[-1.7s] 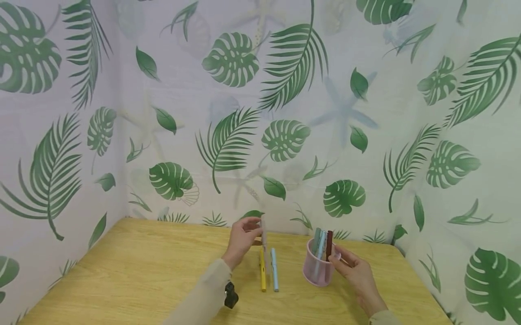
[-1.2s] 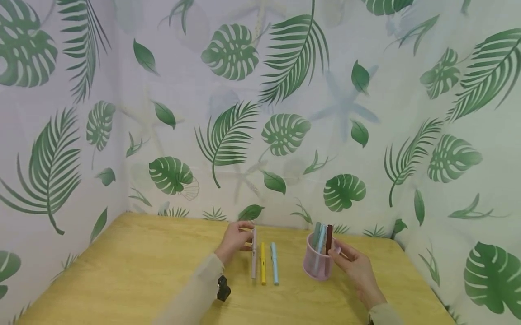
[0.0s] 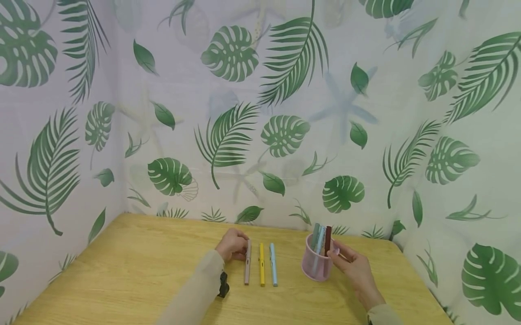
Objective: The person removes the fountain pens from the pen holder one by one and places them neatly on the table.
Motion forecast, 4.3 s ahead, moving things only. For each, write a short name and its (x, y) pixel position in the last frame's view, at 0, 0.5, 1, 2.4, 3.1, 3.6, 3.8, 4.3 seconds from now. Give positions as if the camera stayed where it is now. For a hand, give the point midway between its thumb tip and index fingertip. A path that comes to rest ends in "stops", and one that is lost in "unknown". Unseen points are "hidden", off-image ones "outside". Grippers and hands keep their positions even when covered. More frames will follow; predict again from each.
left hand: (258, 236) (258, 235) (260, 238) (260, 237) (265, 227) (276, 223) (281, 222) (293, 222)

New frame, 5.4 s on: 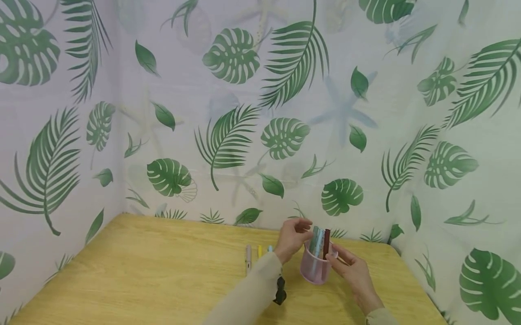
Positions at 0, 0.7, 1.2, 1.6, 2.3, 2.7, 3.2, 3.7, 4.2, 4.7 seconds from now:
sage green fountain pen: (313, 248) (313, 248) (313, 248) (313, 252) (313, 251) (313, 253) (313, 252) (312, 248) (307, 239) (300, 232)
left hand: (317, 223) (321, 226) (318, 227) (318, 228) (319, 229) (318, 229) (318, 230) (314, 220) (306, 210) (296, 204)

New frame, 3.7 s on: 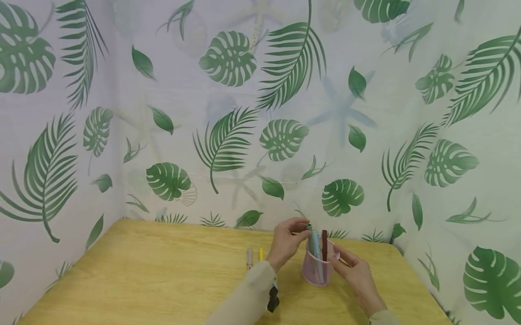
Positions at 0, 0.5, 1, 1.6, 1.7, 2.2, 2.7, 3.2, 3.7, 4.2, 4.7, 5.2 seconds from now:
sage green fountain pen: (313, 249) (308, 240) (301, 234) (287, 233) (285, 234) (270, 241) (260, 246) (249, 255) (242, 256) (241, 262) (238, 267) (237, 271)
left hand: (315, 221) (306, 212) (296, 205) (284, 205) (282, 206) (271, 211) (264, 215) (256, 222) (251, 226) (251, 231) (250, 238) (250, 240)

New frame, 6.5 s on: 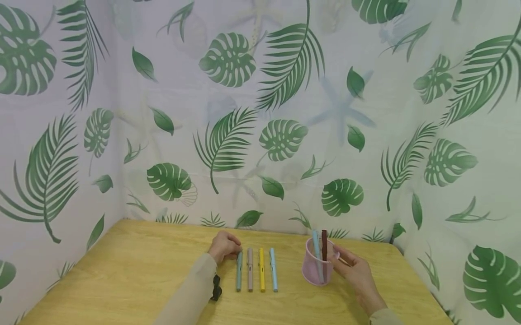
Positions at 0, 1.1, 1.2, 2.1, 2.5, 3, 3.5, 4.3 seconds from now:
left hand: (251, 239) (266, 223) (271, 223) (294, 224) (303, 226) (312, 229) (318, 226) (319, 229)

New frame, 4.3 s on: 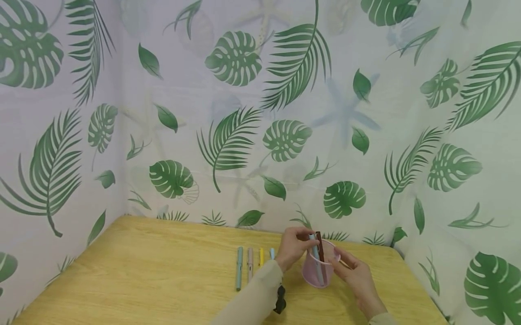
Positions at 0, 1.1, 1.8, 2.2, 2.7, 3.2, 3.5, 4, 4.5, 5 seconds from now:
light blue fountain pen: (317, 257) (315, 256) (316, 255) (315, 252) (312, 247) (305, 240) (300, 236) (291, 231) (282, 232) (272, 232)
left hand: (321, 231) (315, 235) (320, 232) (315, 229) (308, 224) (300, 217) (295, 213) (289, 209) (280, 208) (273, 210)

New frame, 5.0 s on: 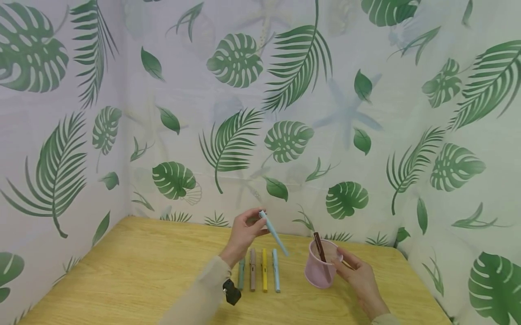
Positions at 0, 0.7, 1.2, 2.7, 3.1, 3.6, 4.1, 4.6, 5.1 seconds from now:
light blue fountain pen: (274, 233) (260, 239) (250, 241) (226, 262) (225, 267) (226, 268) (228, 268) (227, 269) (232, 270)
left hand: (275, 211) (264, 213) (256, 215) (238, 234) (237, 240) (238, 241) (240, 241) (241, 242) (244, 243)

